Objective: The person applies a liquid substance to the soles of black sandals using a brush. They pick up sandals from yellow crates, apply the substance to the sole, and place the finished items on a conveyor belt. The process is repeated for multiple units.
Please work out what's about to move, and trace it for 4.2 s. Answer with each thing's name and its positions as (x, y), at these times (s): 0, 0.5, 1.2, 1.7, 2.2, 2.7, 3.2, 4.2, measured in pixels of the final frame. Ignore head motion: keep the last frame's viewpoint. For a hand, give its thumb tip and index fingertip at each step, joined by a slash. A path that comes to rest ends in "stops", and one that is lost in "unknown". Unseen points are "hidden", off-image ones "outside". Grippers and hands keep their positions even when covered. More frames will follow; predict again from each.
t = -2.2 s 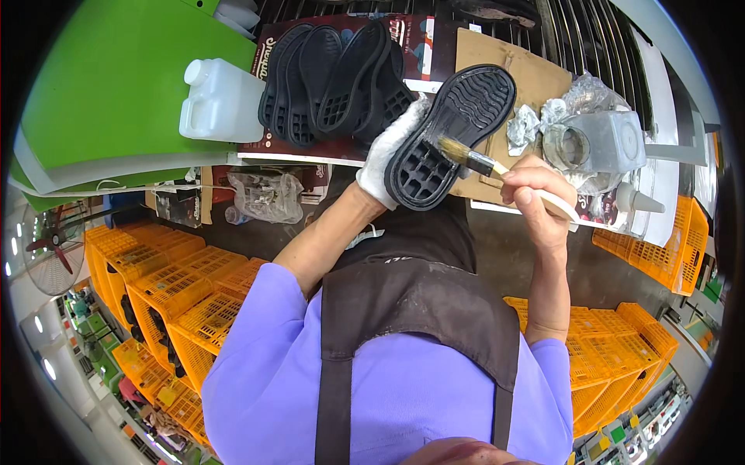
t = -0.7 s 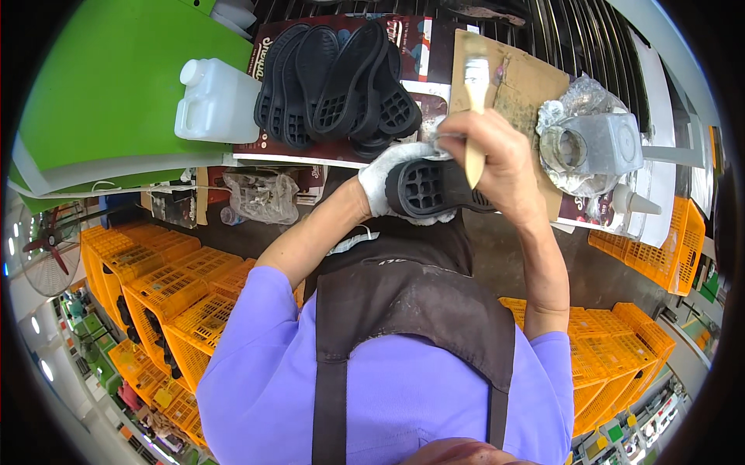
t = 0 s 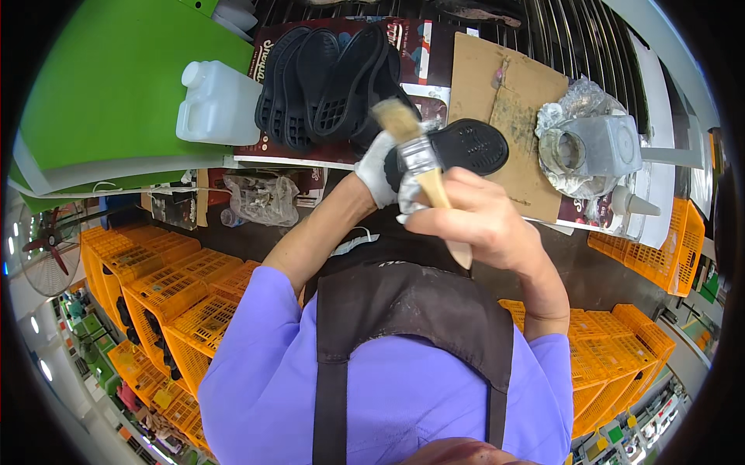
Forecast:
black rubber shoe sole: (452, 149) (432, 137) (380, 87) (395, 88) (412, 86) (403, 84) (431, 138) hidden
wooden-handled brush: (428, 177) (488, 162) (486, 141) (564, 137) (493, 170) (493, 196) (550, 168) (521, 192)
crumpled white rag: (411, 195) (447, 165) (431, 173) (513, 110) stops
left hand: (408, 121)/(431, 133) (410, 105)/(441, 105) (356, 106)/(396, 90) (357, 108)/(403, 85) (407, 128)/(413, 86) (419, 141)/(405, 76) (393, 131)/(438, 136) unknown
right hand: (435, 232)/(421, 217) (465, 210)/(455, 194) (433, 172)/(446, 166) (539, 126)/(547, 113) (481, 181)/(490, 174) (472, 189)/(479, 188) (589, 162)/(564, 164) (550, 187)/(529, 189)

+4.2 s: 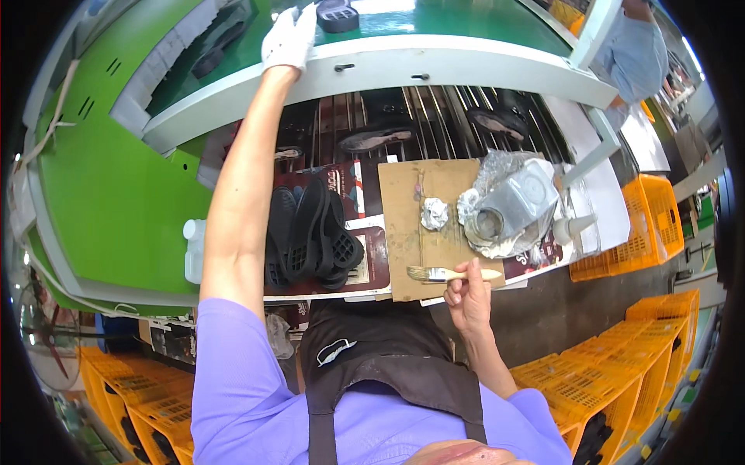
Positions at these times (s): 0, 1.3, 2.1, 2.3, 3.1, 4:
black rubber shoe sole: (335, 12) hidden (312, 23) (327, 11) (324, 12) (319, 13)
wooden-handled brush: (452, 274) (516, 226) (509, 215) (510, 211) stops
left hand: (312, 8)/(299, 12) (343, 15)/outside (330, 22)/(294, 9) (331, 24)/(293, 8) (329, 24)/(293, 12) (331, 24)/(296, 14)
right hand: (476, 259)/(460, 268) (518, 228)/(517, 223) (506, 208)/(508, 218) (505, 209)/(512, 221) (550, 379)/(431, 391) (272, 441)/(246, 430)

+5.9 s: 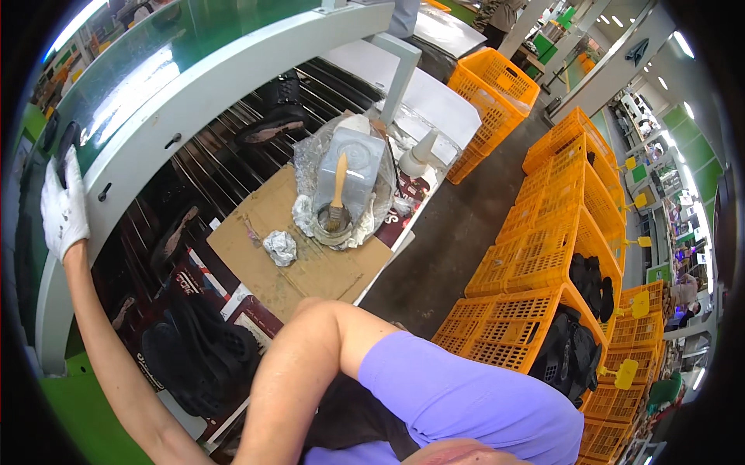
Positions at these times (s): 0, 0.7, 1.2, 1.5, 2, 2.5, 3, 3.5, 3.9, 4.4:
black rubber shoe sole: (67, 145) (61, 154) (64, 153) (64, 153) (57, 163) (57, 163) (57, 163) (57, 163) hidden hidden
left hand: (71, 156)/(51, 159) (78, 153)/(57, 154) (77, 154)/(56, 155) (74, 155)/(54, 156) (73, 182)/(71, 177) (78, 179)/(74, 184) (80, 176)/(76, 189) (72, 178)/(68, 194) (345, 37)/(327, 35) (543, 206)/(541, 204)

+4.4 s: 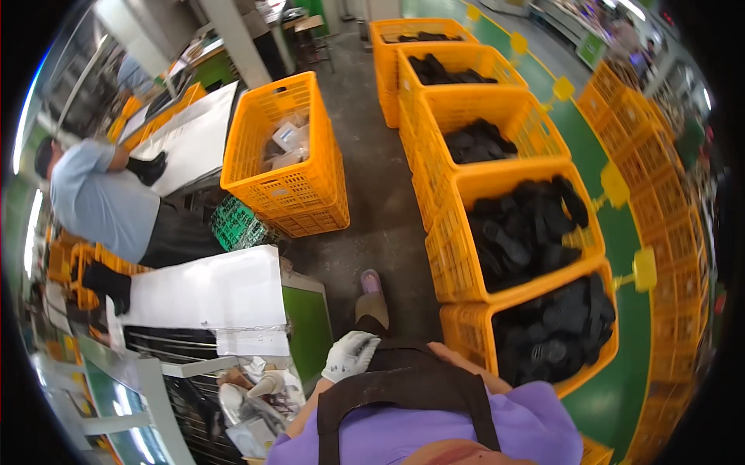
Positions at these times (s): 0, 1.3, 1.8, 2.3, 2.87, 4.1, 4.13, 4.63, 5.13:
black rubber shoe sole: hidden hidden hidden hidden hidden (414, 48) (414, 47) (380, 21) (354, 31)
left hand: (374, 342)/(372, 338) (365, 134)/(362, 143) (376, 122)/(371, 130) (377, 117)/(373, 127) (359, 71)/(356, 81) (357, 47)/(353, 51) (358, 46)/(354, 50) (379, 18)/(385, 24) (350, 28)/(359, 33)
right hand: (422, 350)/(424, 351) (440, 149)/(444, 144) (437, 153)/(443, 152) (440, 157)/(446, 157) (432, 126)/(434, 130) (408, 52)/(424, 51) (408, 51)/(424, 50) (399, 21)/(394, 20) (453, 57)/(454, 58)

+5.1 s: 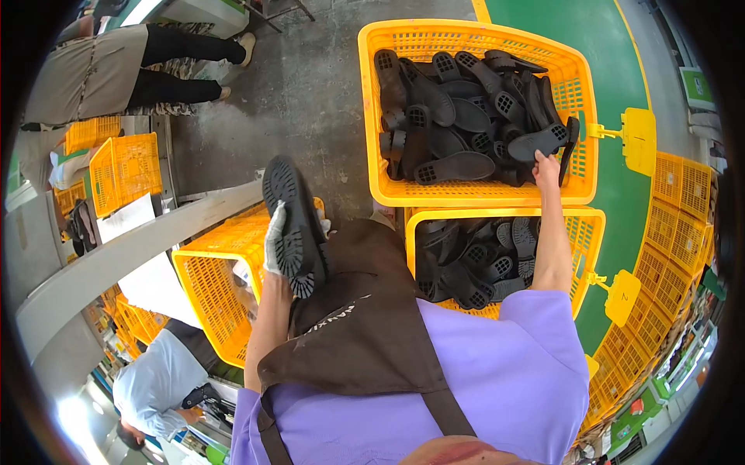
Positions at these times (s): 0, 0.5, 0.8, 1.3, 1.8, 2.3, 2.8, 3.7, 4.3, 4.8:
black rubber shoe sole: (293, 227) (350, 260) (333, 216) (310, 234) (285, 253) (282, 272) (281, 281) (248, 387) (319, 437) (310, 458)
black rubber shoe sole: (539, 143) (333, 219) (311, 239) (289, 248) (276, 277) (278, 291) (278, 298) (266, 391) hidden hidden
black rubber shoe sole: (510, 157) (510, 157) (510, 157) (504, 155) (525, 148) hidden hidden (225, 341) (305, 448) (311, 459)
left hand: (281, 208)/(308, 203) (301, 184)/(350, 175) (301, 212)/(339, 202) (274, 224)/(310, 204) (257, 240)/(283, 223) (250, 258)/(266, 243) (245, 271)/(259, 256) (243, 391)/(239, 379) (316, 442)/(303, 431) (318, 458)/(315, 447)
right hand: (536, 151)/(537, 151) (376, 209)/(353, 213) (442, 134)/(438, 114) (528, 163)/(523, 155) (526, 164)/(539, 157) (459, 110)/(473, 101) (443, 88)/(454, 82) (167, 301)/(174, 296) (297, 445)/(291, 440) (309, 460)/(304, 456)

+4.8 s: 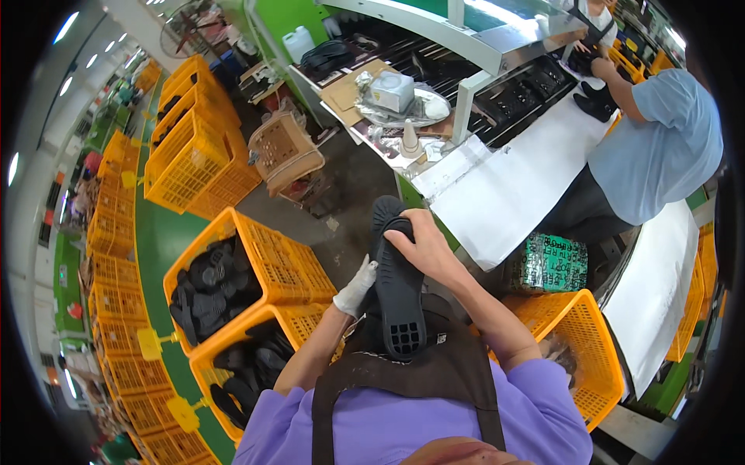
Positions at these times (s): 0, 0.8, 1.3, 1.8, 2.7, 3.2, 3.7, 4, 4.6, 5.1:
pile of black shoe soles: (328, 56) (328, 56) (328, 56) (328, 56) (328, 56) (328, 56) (328, 56) (331, 59) (329, 59) (315, 41)
black rubber shoe sole: (385, 221) (318, 175) (303, 133) (311, 95) (319, 51) (335, 65) (334, 56) stops
black rubber shoe sole: hidden (314, 172) (299, 132) (311, 93) (323, 49) (339, 57) (334, 44) stops
black rubber shoe sole: (400, 285) (306, 165) (294, 132) (313, 94) (342, 66) (361, 76) (362, 65) stops
left hand: (376, 256)/(393, 247) (302, 164)/(315, 163) (295, 132)/(309, 133) (312, 98)/(320, 102) (328, 46)/(323, 43) (332, 53)/(324, 49) (334, 52)/(328, 51) (334, 52)/(328, 52) (333, 56)/(329, 53) (313, 38)/(310, 34)
right hand: (390, 234)/(404, 215) (417, 98)/(442, 95) (322, 120)/(337, 118) (319, 91)/(342, 105) (344, 60)/(357, 68) (359, 68)/(379, 76) (350, 71)/(352, 73) (347, 69)/(353, 75) (335, 56)/(351, 75) (319, 50)/(335, 63)

